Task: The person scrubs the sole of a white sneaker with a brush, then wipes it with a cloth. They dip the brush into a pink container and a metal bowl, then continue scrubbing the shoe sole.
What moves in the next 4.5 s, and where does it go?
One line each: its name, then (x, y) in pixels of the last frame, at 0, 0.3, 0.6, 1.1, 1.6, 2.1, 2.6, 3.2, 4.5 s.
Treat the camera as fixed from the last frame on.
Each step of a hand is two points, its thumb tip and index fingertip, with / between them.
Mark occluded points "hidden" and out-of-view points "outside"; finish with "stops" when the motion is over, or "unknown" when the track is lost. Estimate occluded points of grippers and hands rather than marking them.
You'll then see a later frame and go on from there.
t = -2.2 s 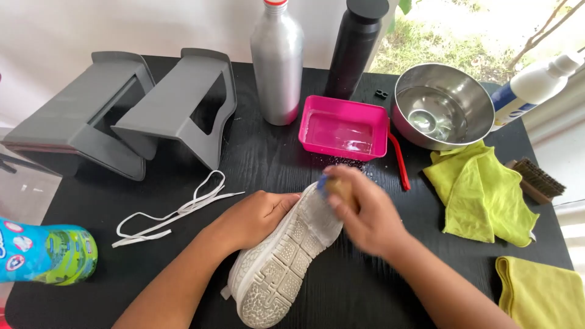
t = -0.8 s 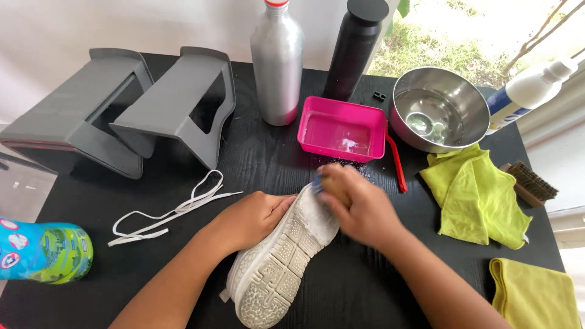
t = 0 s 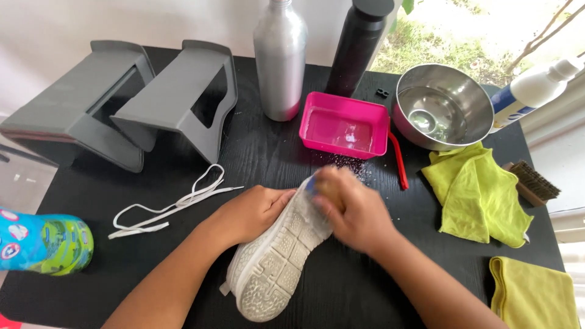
wooden brush with blue bristles: (325, 192) (327, 198) (340, 183) (335, 189) (323, 198) (327, 192) (340, 180) (337, 187) (335, 191)
left hand: (289, 193)/(307, 196) (290, 193)/(307, 196) (290, 192)/(306, 197) (291, 189)/(305, 197) (287, 187)/(301, 196) (286, 188)/(298, 204) (293, 196)/(306, 205) stops
right hand: (315, 201)/(317, 175) (318, 206)/(318, 179) (331, 188)/(334, 161) (327, 195)/(329, 172) (319, 206)/(319, 181) (325, 194)/(324, 177) (332, 184)/(333, 157) (328, 194)/(326, 166) (330, 199)/(323, 170)

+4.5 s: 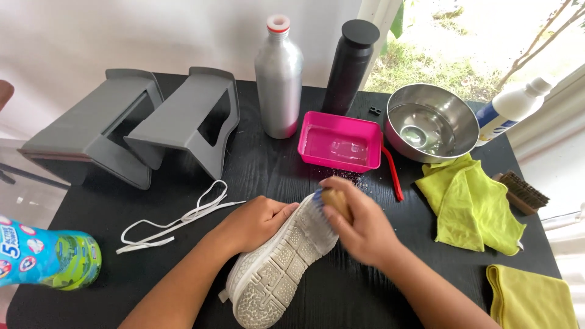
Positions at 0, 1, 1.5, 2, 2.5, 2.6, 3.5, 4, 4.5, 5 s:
wooden brush with blue bristles: (333, 202) (331, 195) (338, 192) (336, 202) (316, 215) (326, 197) (340, 186) (340, 187) (332, 203) (321, 210)
left hand: (293, 204)/(303, 218) (290, 205)/(295, 225) (289, 203)/(298, 221) (290, 204)/(299, 217) (294, 202)/(281, 233) (288, 202)/(297, 219) (291, 202)/(294, 228) (291, 201)/(296, 225) (292, 206)/(300, 222) (291, 206)/(287, 231)
right hand: (328, 209)/(321, 182) (325, 201)/(323, 173) (333, 200)/(329, 173) (333, 210)/(325, 180) (315, 225)/(307, 200) (323, 208)/(316, 181) (335, 195)/(334, 162) (333, 196)/(331, 166) (329, 213)/(322, 181) (321, 221)/(309, 191)

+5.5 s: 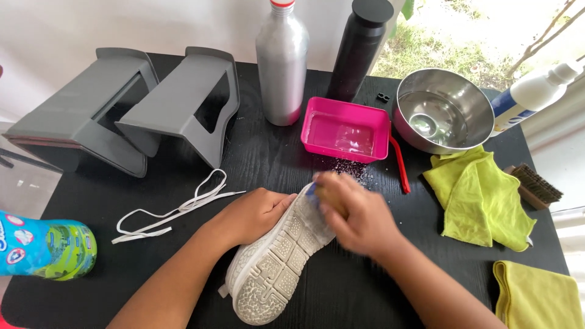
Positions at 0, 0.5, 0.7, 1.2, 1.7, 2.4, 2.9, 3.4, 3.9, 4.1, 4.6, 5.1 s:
wooden brush with blue bristles: (327, 196) (333, 189) (329, 203) (326, 201) (340, 185) (328, 205) (337, 186) (343, 180) (341, 188) (330, 191) (338, 186) (341, 183)
left hand: (290, 196)/(296, 219) (290, 196)/(300, 214) (292, 197)/(298, 218) (293, 196)/(290, 223) (291, 196)/(289, 222) (293, 193)/(272, 223) (290, 196)/(286, 221) (291, 197)/(293, 217) (289, 197)/(296, 215) (288, 197)/(297, 211) (288, 197)/(292, 217) (288, 195)/(293, 216)
right hand: (328, 209)/(315, 179) (329, 201)/(323, 168) (328, 212)/(315, 179) (325, 210)/(315, 178) (337, 191)/(332, 160) (325, 216)/(324, 188) (334, 195)/(334, 165) (338, 189)/(334, 160) (336, 201)/(331, 167) (332, 201)/(322, 173) (336, 196)/(331, 167) (338, 192)/(333, 163)

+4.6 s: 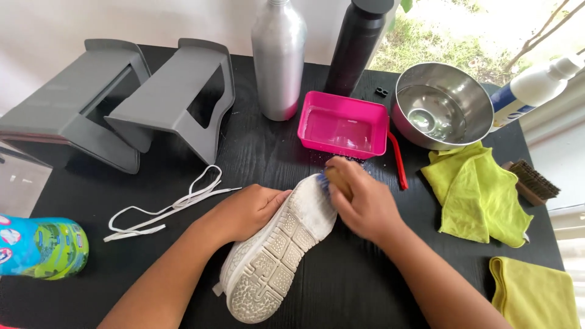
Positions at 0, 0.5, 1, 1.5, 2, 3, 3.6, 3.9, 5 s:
wooden brush with blue bristles: (335, 182) (338, 179) (335, 189) (323, 203) (328, 190) (338, 177) (320, 205) (337, 182) (322, 194)
left hand: (285, 194)/(289, 214) (284, 192)/(290, 213) (287, 193)/(291, 214) (288, 194)/(293, 215) (288, 193)/(294, 213) (287, 192)/(287, 216) (291, 192)/(278, 222) (286, 189)/(288, 215) (288, 195)/(297, 211)
right hand: (333, 192)/(328, 163) (335, 188)/(330, 159) (332, 201)/(326, 170) (322, 213)/(311, 182) (325, 202)/(320, 168) (335, 185)/(331, 157) (320, 218)/(315, 189) (333, 194)/(327, 163) (324, 202)/(308, 178)

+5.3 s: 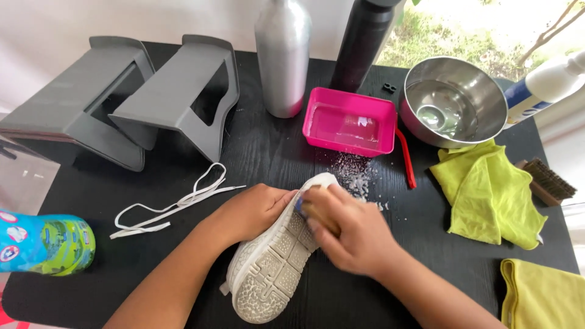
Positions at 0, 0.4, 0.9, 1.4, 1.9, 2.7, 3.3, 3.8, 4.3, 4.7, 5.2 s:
wooden brush with blue bristles: (314, 210) (314, 208) (328, 190) (337, 186) (333, 196) (339, 200) (339, 192) (344, 183) (336, 191) (339, 188) (330, 199)
right hand: (314, 225)/(299, 195) (312, 225)/(296, 192) (324, 200)/(317, 166) (334, 197)/(327, 165) (330, 208)/(324, 176) (336, 214)/(333, 182) (338, 202)/(335, 169) (339, 195)/(334, 160) (332, 201)/(324, 171) (334, 199)/(328, 163) (328, 211)/(319, 176)

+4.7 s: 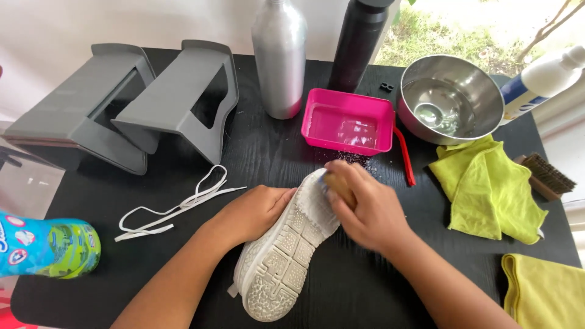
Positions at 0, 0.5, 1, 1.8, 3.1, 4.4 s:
white sneaker: (286, 247) (284, 247) (285, 247) (284, 248) (277, 256) (280, 251)
wooden brush with blue bristles: (337, 187) (328, 199) (328, 194) (369, 180) (349, 208) (331, 231)
left hand: (291, 192)/(300, 209) (293, 190)/(303, 208) (292, 192)/(302, 209) (291, 191)/(303, 212) (306, 199)/(291, 233) (305, 194)/(277, 221)
right hand: (332, 199)/(326, 164) (327, 210)/(317, 177) (321, 206)/(315, 174) (368, 181)/(368, 150) (342, 228)/(341, 185) (335, 244)/(319, 233)

